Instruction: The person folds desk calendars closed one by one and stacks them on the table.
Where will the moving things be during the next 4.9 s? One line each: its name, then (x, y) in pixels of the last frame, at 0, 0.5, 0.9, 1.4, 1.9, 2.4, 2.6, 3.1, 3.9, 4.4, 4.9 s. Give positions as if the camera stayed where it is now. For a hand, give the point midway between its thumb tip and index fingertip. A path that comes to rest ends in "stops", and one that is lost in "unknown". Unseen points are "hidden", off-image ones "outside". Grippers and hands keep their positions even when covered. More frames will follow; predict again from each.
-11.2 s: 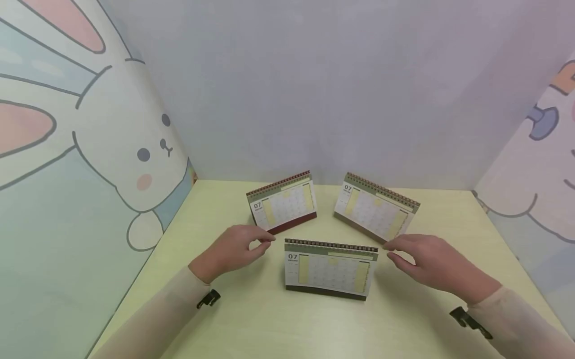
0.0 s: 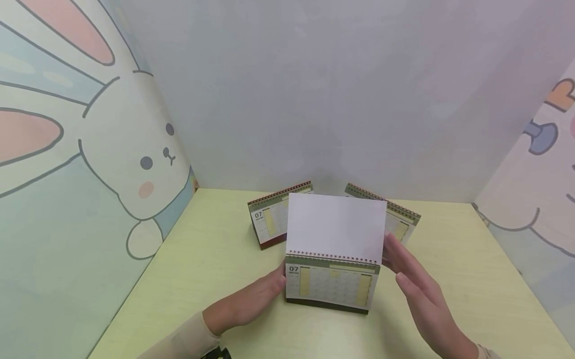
right hand: (399, 259) (396, 260) (397, 261) (401, 265) (403, 269) (405, 276) (406, 278) (407, 281) (408, 285) (403, 286) (405, 292)

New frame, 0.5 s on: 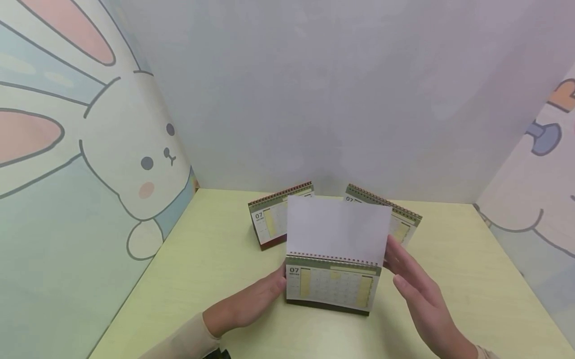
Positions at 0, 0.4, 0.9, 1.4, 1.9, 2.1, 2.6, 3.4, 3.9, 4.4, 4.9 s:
dark brown 2027 desk calendar: (332, 276) (333, 277) (333, 277) (332, 279) (332, 279) (332, 279) (332, 280) (332, 281) (331, 283) (332, 284) (332, 288)
right hand: (397, 261) (398, 263) (402, 267) (405, 271) (406, 278) (407, 279) (408, 283) (409, 287) (404, 288) (406, 294) (407, 292)

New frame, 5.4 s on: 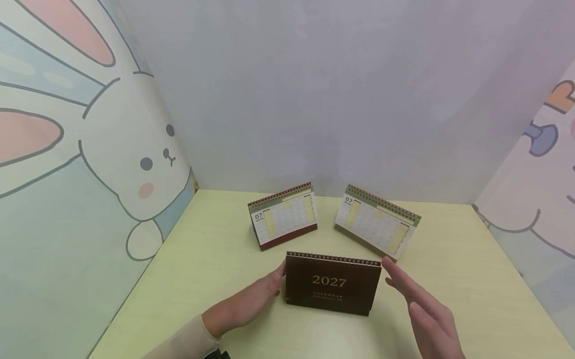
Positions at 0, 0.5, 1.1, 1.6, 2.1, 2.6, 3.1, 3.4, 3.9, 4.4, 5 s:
dark brown 2027 desk calendar: (332, 284) (331, 284) (331, 284) (331, 284) (331, 284) (332, 281) (333, 274) (334, 268) stops
left hand: (287, 264) (288, 261) (300, 261) (304, 272) (304, 273) (303, 270) (293, 267) (294, 263) (293, 249) (292, 244) (294, 244)
right hand: (406, 288) (403, 280) (377, 279) (368, 288) (363, 291) (365, 290) (366, 286) (367, 284) (372, 280) (384, 286) (384, 286)

